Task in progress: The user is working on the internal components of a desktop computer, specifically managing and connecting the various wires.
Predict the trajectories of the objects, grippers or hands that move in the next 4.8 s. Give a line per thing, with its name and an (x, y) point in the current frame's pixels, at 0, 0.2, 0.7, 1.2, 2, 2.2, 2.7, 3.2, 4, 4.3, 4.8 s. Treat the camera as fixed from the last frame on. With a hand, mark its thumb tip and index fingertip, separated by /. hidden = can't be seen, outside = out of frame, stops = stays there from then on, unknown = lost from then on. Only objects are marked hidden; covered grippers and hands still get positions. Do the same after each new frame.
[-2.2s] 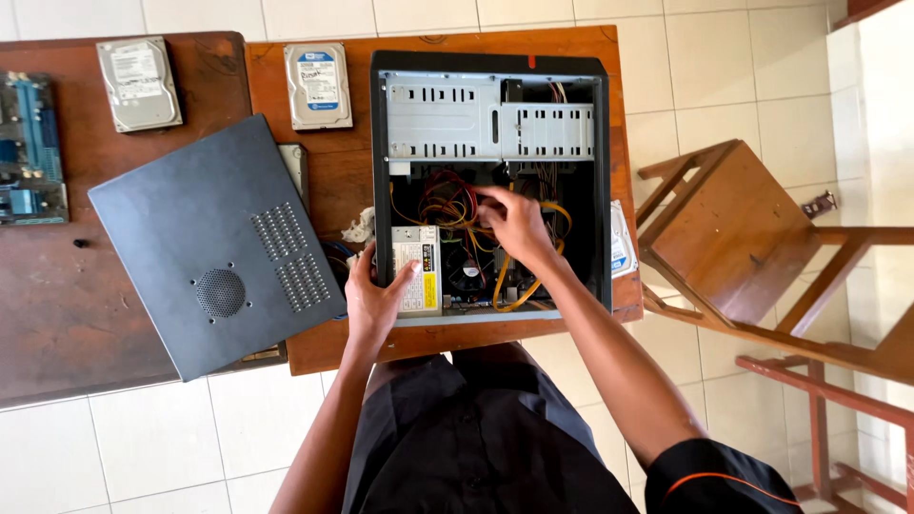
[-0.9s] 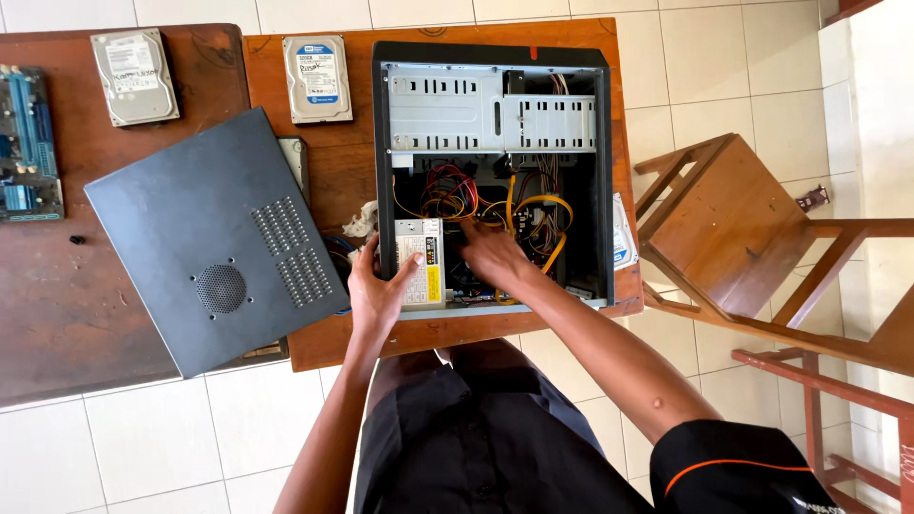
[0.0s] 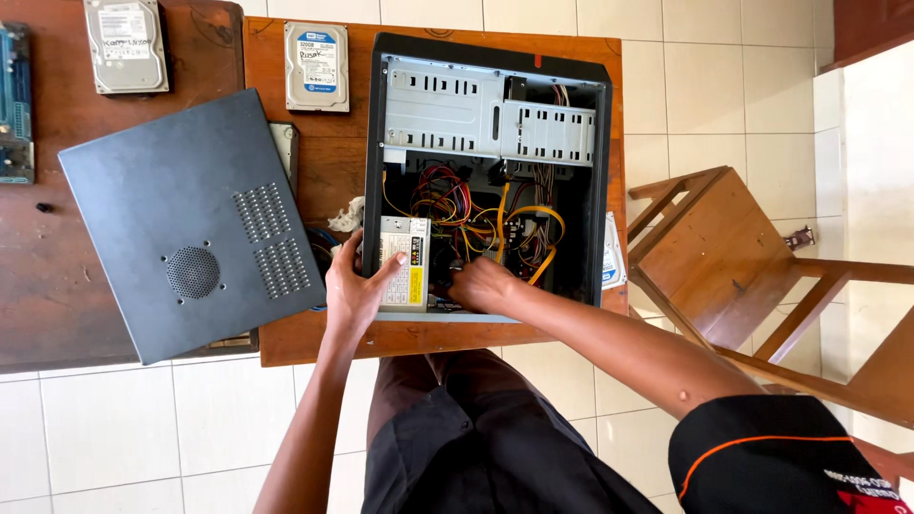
small white tissue wad: hidden hidden (356, 253) (359, 251) (363, 247) (357, 226) (484, 321) (485, 266) (487, 266) (496, 260) (513, 250)
left hand: (408, 256)/(368, 235) (407, 259)/(368, 237) (473, 256)/(479, 239) (506, 279)/(509, 273) (348, 255)/(355, 242) (339, 246)/(345, 244) (485, 323)/(477, 339) (477, 299)/(474, 304) (463, 292)/(465, 294) (464, 290)/(468, 292) (470, 286)/(472, 292)
right hand: (467, 291)/(471, 299) (468, 290)/(469, 296) (572, 255)/(558, 243) (600, 307)/(601, 294) (577, 360)/(569, 349) (593, 359)/(585, 348) (480, 340)/(483, 303) (485, 257)/(481, 255) (479, 256)/(475, 258) (472, 257)/(476, 251) (497, 255)/(494, 254)

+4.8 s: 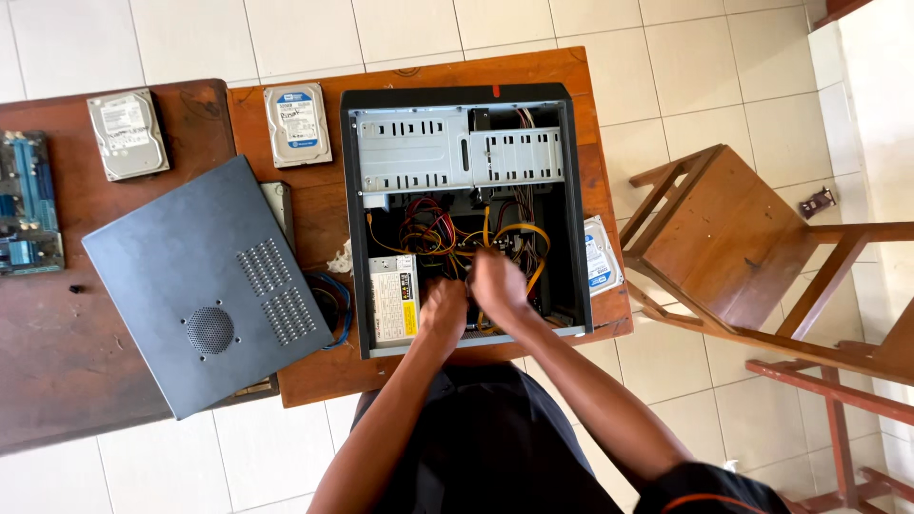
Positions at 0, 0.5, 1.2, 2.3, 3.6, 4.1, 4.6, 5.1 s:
small white tissue wad: (495, 270) (509, 259) hidden (478, 295) hidden hidden hidden hidden
yellow SATA cable: (541, 266) (540, 233) (542, 232) (548, 250) stops
left hand: (459, 309)/(463, 314) (453, 266)/(466, 258) (458, 280)/(459, 284) (447, 276)/(450, 272) (458, 285)/(473, 252) (472, 286)/(471, 249) (473, 287)/(475, 253) (484, 285)/(483, 247)
right hand: (483, 274)/(480, 274) (509, 262)/(501, 252) (513, 286)/(491, 274) (481, 283)/(487, 253) (500, 302)/(498, 250) (508, 295)/(504, 248) (510, 297)/(504, 246) (512, 291)/(496, 241)

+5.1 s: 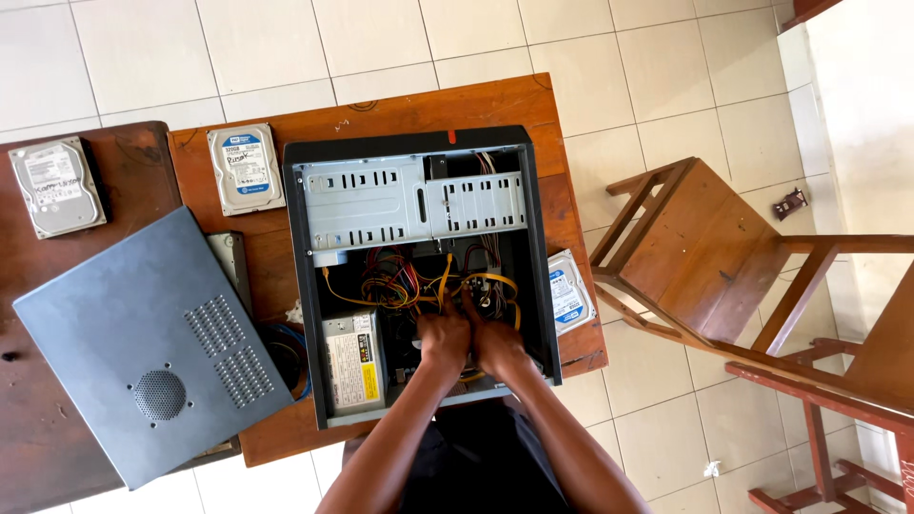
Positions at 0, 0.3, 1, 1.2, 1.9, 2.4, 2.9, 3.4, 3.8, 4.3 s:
small white tissue wad: hidden hidden hidden hidden hidden (595, 348) (521, 376) hidden hidden hidden
yellow SATA cable: (516, 303) (516, 303) (516, 303) (516, 303) (516, 303) (516, 303) (516, 303) (516, 303) (492, 319) (489, 327)
left hand: (452, 335)/(451, 294) (444, 337)/(444, 298) (444, 334)/(444, 307) (441, 340)/(441, 302) (450, 343)/(452, 313) (409, 388)/(437, 373) (428, 406)/(439, 423) (411, 387)/(429, 400) (396, 375)/(416, 385) (384, 364)/(405, 371)
right hand: (480, 345)/(463, 291) (480, 349)/(461, 294) (484, 347)/(463, 295) (479, 347)/(459, 296) (486, 352)/(464, 304) (595, 355)/(597, 334) (524, 373)/(519, 361) (456, 346)/(454, 331) (506, 307)/(496, 272) (514, 323)/(483, 283)

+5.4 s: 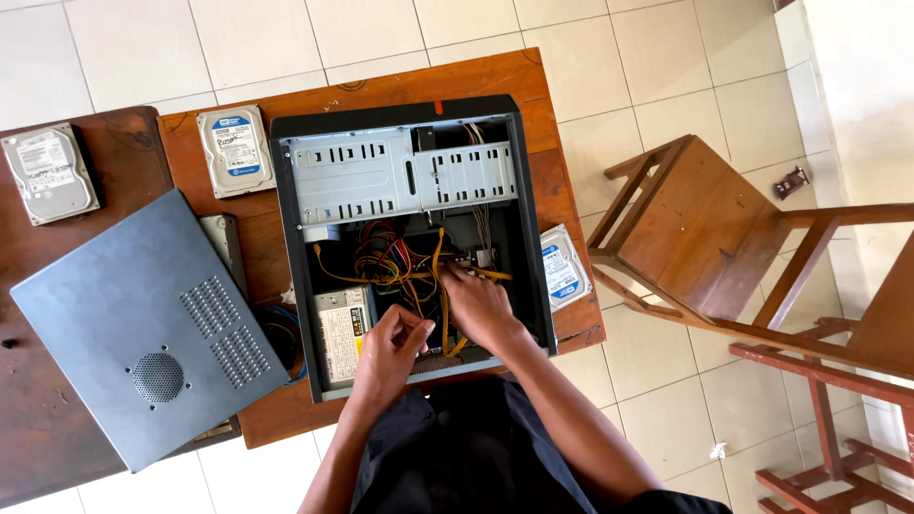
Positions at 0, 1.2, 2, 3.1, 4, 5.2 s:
yellow SATA cable: (497, 276) (483, 291) stops
left hand: (431, 326)/(426, 333) (440, 341)/(431, 341) (424, 362)/(430, 350) (350, 358)/(351, 344) (353, 364)/(356, 353) (359, 359)/(362, 349)
right hand: (470, 299)/(438, 271) (471, 264)/(459, 239) (583, 318)/(566, 305) (552, 288)/(550, 277) (562, 272)/(545, 291) (427, 330)/(433, 322)

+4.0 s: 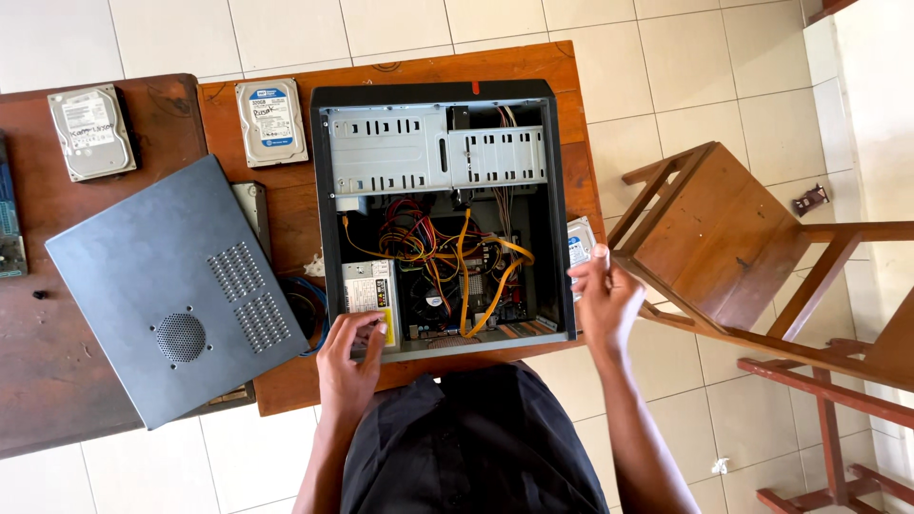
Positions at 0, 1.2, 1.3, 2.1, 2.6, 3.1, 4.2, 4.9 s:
left hand: (381, 328)/(384, 318) (387, 323)/(390, 314) (386, 325)/(391, 316) (381, 340)/(385, 334) (374, 348)/(380, 342) (374, 344)/(381, 339) (372, 335)/(377, 323) (395, 336)/(403, 323)
right hand: (592, 252)/(572, 271) (446, 310)/(452, 302) (444, 314)/(452, 310) (442, 316)/(450, 315) (441, 318)/(449, 315) (442, 318)/(455, 314) (433, 299)/(450, 292) (486, 309)/(481, 302)

